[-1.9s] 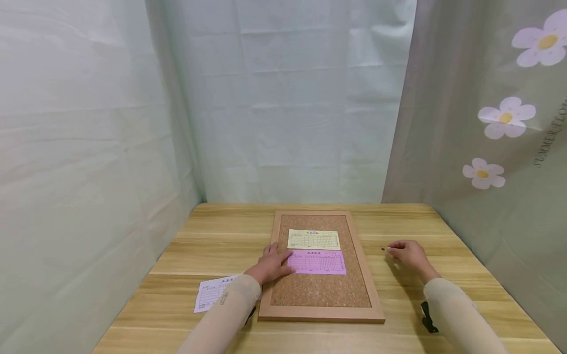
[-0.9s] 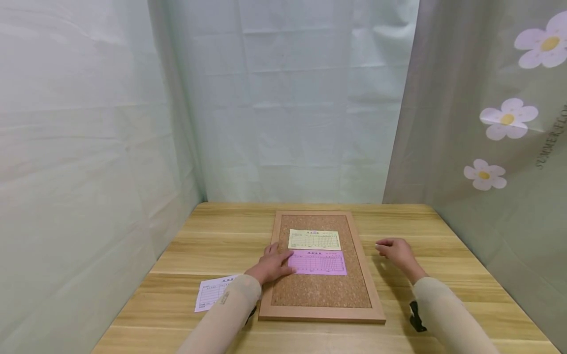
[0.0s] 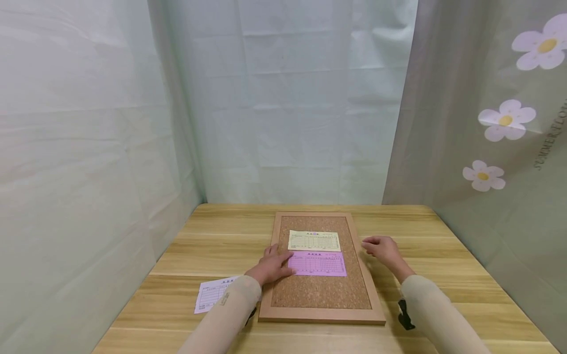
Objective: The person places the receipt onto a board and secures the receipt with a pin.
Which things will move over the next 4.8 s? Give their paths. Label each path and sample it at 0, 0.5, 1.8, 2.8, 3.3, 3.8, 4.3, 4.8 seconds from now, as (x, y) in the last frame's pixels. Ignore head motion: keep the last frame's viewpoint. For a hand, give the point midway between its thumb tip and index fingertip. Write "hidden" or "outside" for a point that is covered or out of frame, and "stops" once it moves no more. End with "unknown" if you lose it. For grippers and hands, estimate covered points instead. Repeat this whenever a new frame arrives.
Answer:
light blue push pin: (361, 242) (354, 242) (327, 239) (316, 245) (315, 249) stops
right hand: (354, 245) (346, 244) (319, 242) (307, 249) (307, 252) stops

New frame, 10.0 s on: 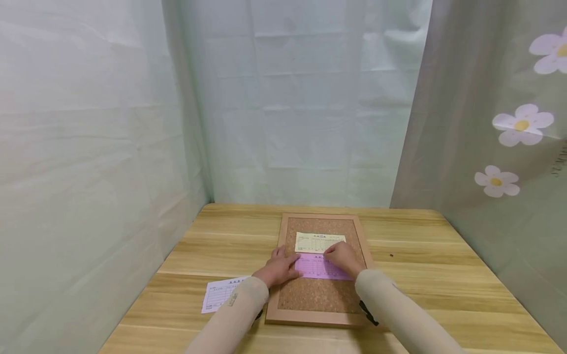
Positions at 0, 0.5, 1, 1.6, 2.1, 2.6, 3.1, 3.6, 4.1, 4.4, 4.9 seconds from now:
right hand: (316, 259) (322, 261) (326, 261) (332, 260) (341, 254) (343, 257) (341, 262) stops

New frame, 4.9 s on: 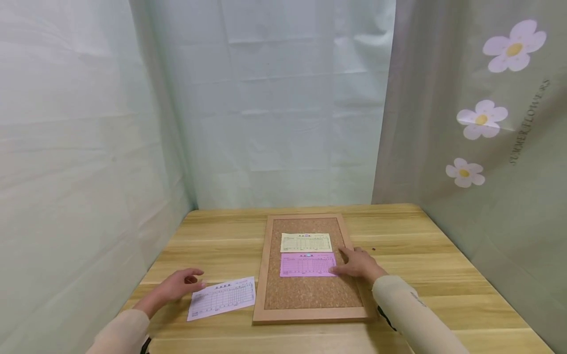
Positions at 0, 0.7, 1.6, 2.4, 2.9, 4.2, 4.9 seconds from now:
white paper receipt: (222, 298) (222, 298) (222, 295) (222, 290) (224, 287) (221, 288) (219, 277)
left hand: (193, 280) (186, 290) (186, 294) (187, 294) (185, 292) (187, 282) (183, 271)

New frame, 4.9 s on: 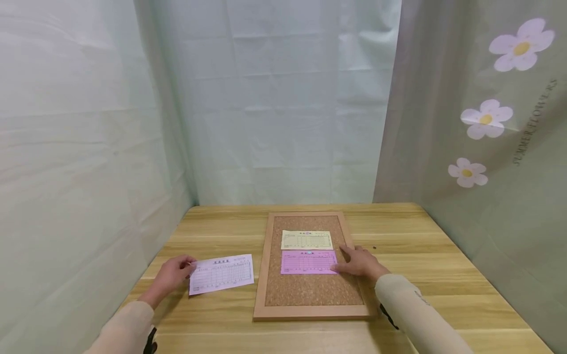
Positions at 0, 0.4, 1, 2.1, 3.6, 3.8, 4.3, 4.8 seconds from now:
white paper receipt: (221, 274) (224, 264) (238, 253) (282, 262) (309, 284) (310, 284) (312, 287) (312, 289)
left hand: (184, 267) (186, 259) (200, 249) (245, 253) (273, 273) (274, 275) (275, 277) (269, 273)

